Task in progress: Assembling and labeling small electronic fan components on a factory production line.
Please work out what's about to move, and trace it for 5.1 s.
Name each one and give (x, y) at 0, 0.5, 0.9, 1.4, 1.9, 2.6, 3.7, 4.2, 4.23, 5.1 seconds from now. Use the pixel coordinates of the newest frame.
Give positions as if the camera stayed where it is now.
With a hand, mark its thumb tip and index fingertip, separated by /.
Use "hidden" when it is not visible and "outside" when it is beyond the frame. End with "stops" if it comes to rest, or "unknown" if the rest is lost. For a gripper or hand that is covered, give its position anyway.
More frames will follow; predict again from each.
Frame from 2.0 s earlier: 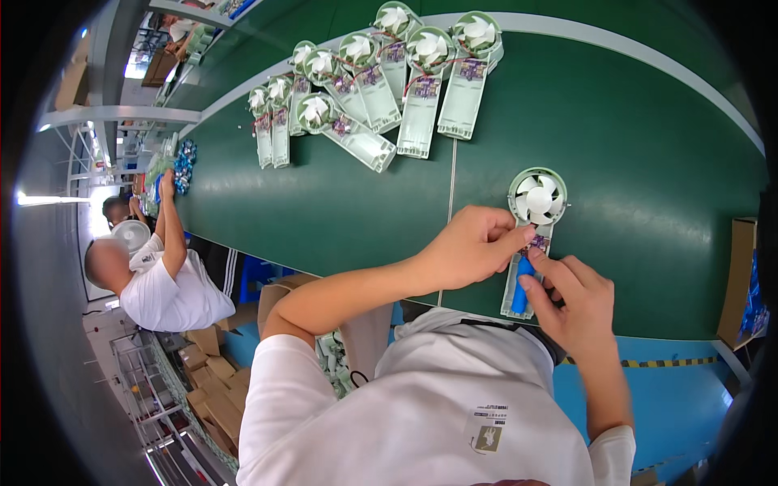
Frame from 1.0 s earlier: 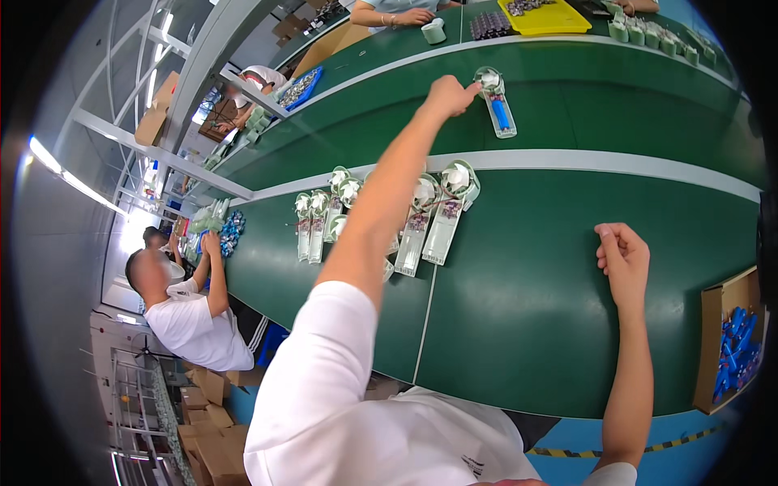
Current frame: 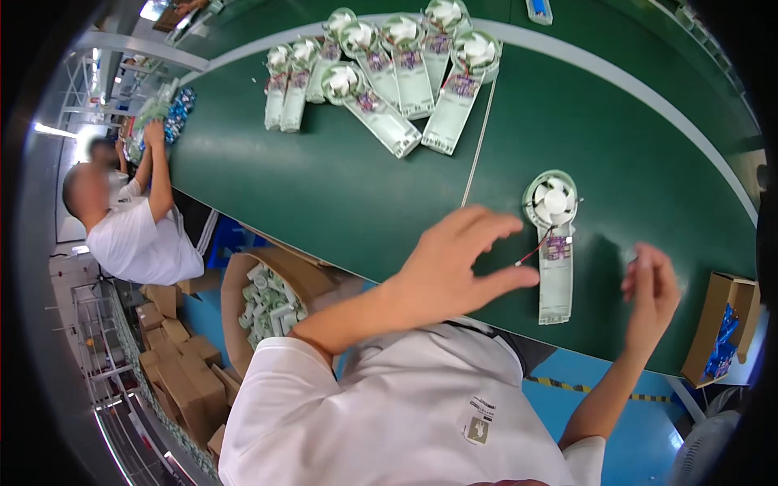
left hand: (531, 282)/(514, 230) (525, 281)/(526, 256) (543, 298)/(533, 264) (572, 305)/(535, 252) (547, 277)/(530, 273) (541, 281)/(532, 271) (544, 272)/(531, 262) (552, 270)/(559, 252) (551, 269)/(558, 252) (548, 275)/(549, 249)
right hand: (644, 254)/(636, 245) (560, 281)/(557, 277) (555, 268)/(551, 274) (581, 252)/(584, 258) (577, 244)/(580, 243) (569, 241)/(578, 256) (557, 243)/(575, 230) (580, 260)/(564, 270) (578, 260)/(561, 270) (569, 260)/(561, 268)

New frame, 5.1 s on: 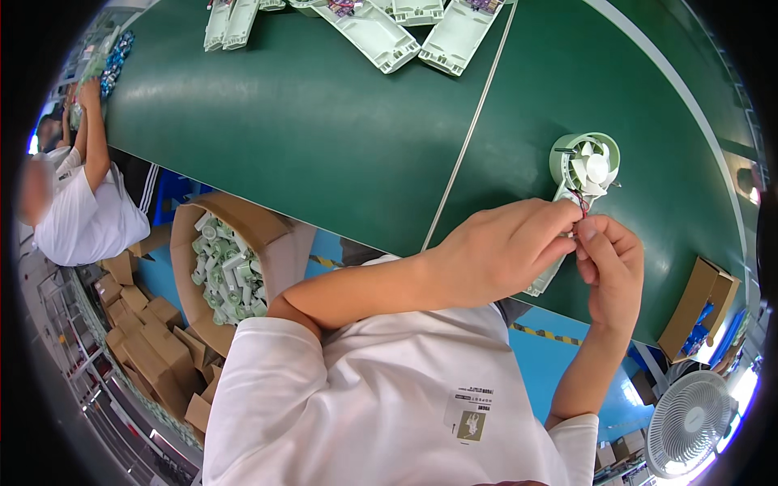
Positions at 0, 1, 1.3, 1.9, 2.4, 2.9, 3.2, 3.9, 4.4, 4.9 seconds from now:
left hand: (565, 242)/(576, 215) (568, 253)/(583, 227) (562, 262)/(555, 204) (551, 242)/(529, 233) (550, 243)/(532, 233) (556, 246)/(537, 233) (552, 248)/(534, 233) (527, 243)/(521, 221) (526, 222)/(519, 196) (505, 202)/(504, 178)
right hand: (583, 225)/(571, 231) (586, 238)/(578, 231) (592, 235)/(586, 230) (589, 228)/(591, 217) (589, 232)/(594, 223) (595, 231)/(600, 222) (589, 231)/(597, 223) (666, 240)/(662, 220) (705, 275)/(696, 293) (730, 287)/(728, 274)

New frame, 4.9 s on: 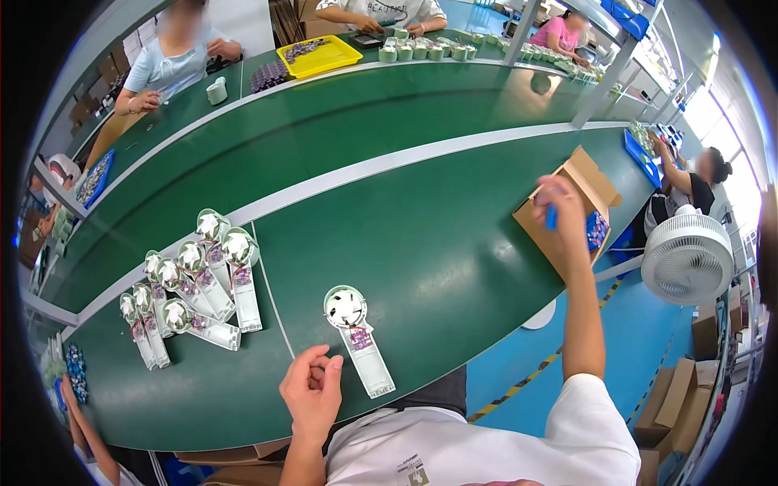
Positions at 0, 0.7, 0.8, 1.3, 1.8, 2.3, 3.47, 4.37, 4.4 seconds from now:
blue cylindrical battery: (551, 216) (493, 279) (482, 290) (413, 351) (420, 343) (429, 325) (418, 319) (413, 343) (413, 345)
left hand: (337, 361)/(326, 351) (378, 381)/(373, 366) (384, 386)/(376, 372) (382, 370)/(374, 360) (385, 362)/(370, 353) (387, 360)/(346, 331) (385, 354)/(355, 329) (410, 385)/(364, 344) (411, 385)/(366, 344)
right hand: (546, 186)/(538, 183) (387, 367)/(348, 324) (389, 377)/(348, 335) (396, 367)/(387, 355) (406, 357)/(401, 351) (410, 340)/(407, 333) (399, 328)/(400, 320) (402, 344)/(396, 324) (404, 345)/(398, 324)

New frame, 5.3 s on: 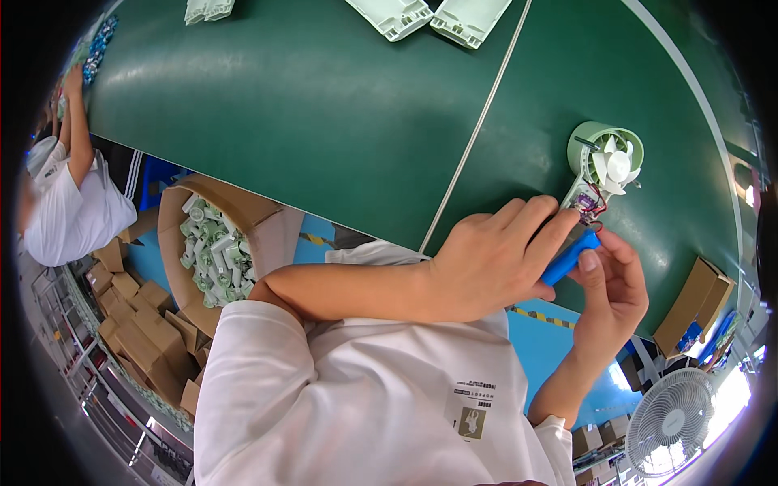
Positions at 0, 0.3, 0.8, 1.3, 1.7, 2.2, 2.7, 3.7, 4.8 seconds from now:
pale green handheld fan assembly: (585, 202) (584, 202) (584, 201) (591, 210) (590, 209) (632, 161) hidden hidden hidden
pale green handheld fan assembly: (472, 17) (472, 17) (472, 17) (472, 17) (472, 17) (472, 17) (472, 17) (564, 211) (574, 214)
blue cylindrical battery: (569, 258) (560, 253) (558, 251) (553, 250) (549, 245) (588, 176) outside hidden hidden
left hand: (537, 295)/(571, 213) (537, 293)/(571, 213) (539, 291)/(571, 213) (536, 285)/(573, 209) (585, 221)/(556, 206) (621, 138)/(594, 145) unknown
right hand: (586, 254)/(597, 229) (569, 250)/(585, 232) (564, 243)/(585, 228) (564, 240)/(605, 213) (551, 234)/(574, 214) (673, 142)/(668, 127) (675, 135)/(665, 130) (656, 194)/(644, 184) (576, 242)/(578, 234)

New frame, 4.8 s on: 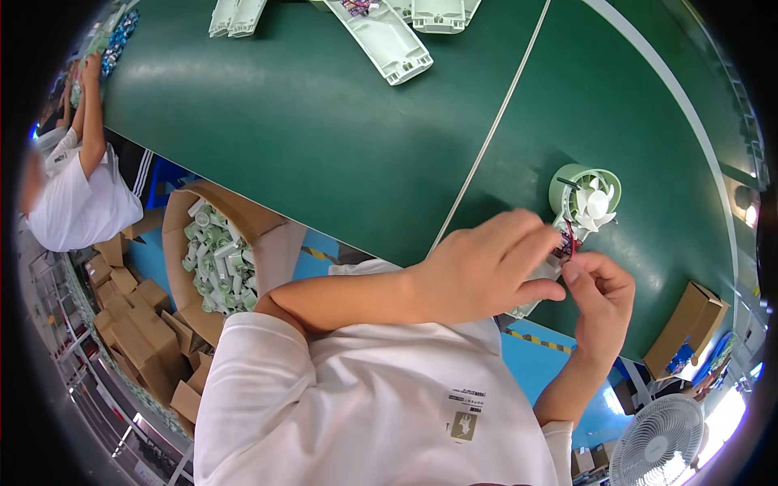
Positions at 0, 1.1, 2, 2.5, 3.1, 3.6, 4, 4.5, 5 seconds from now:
left hand: (555, 286)/(555, 236) (540, 265)/(530, 246) (553, 264)/(568, 246) (557, 287)/(565, 275) (551, 275)/(563, 264) (550, 267)/(549, 227) (548, 269)/(520, 257) (551, 270)/(524, 257) (553, 270)/(527, 258)
right hand: (565, 268)/(567, 261) (562, 250)/(569, 259) (569, 270)/(567, 269) (571, 265)/(558, 268) (573, 264)/(562, 265) (577, 260)/(569, 258) (579, 255)/(579, 254) (573, 263)/(581, 260) (578, 264)/(579, 259)

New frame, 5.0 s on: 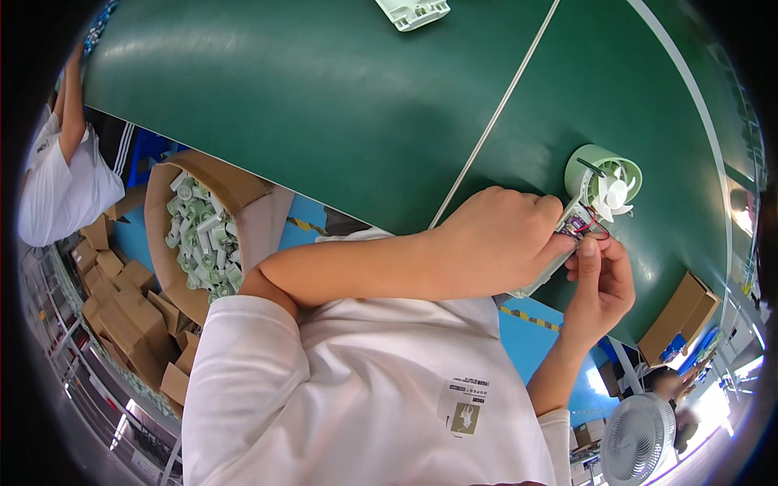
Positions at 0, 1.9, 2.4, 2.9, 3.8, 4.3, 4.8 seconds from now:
pale green handheld fan assembly: (577, 221) (584, 199) (583, 200) (574, 216) stops
left hand: (562, 247)/(535, 232) (577, 223)/(557, 204) (575, 223)/(555, 202) (553, 213)/(532, 165) unknown

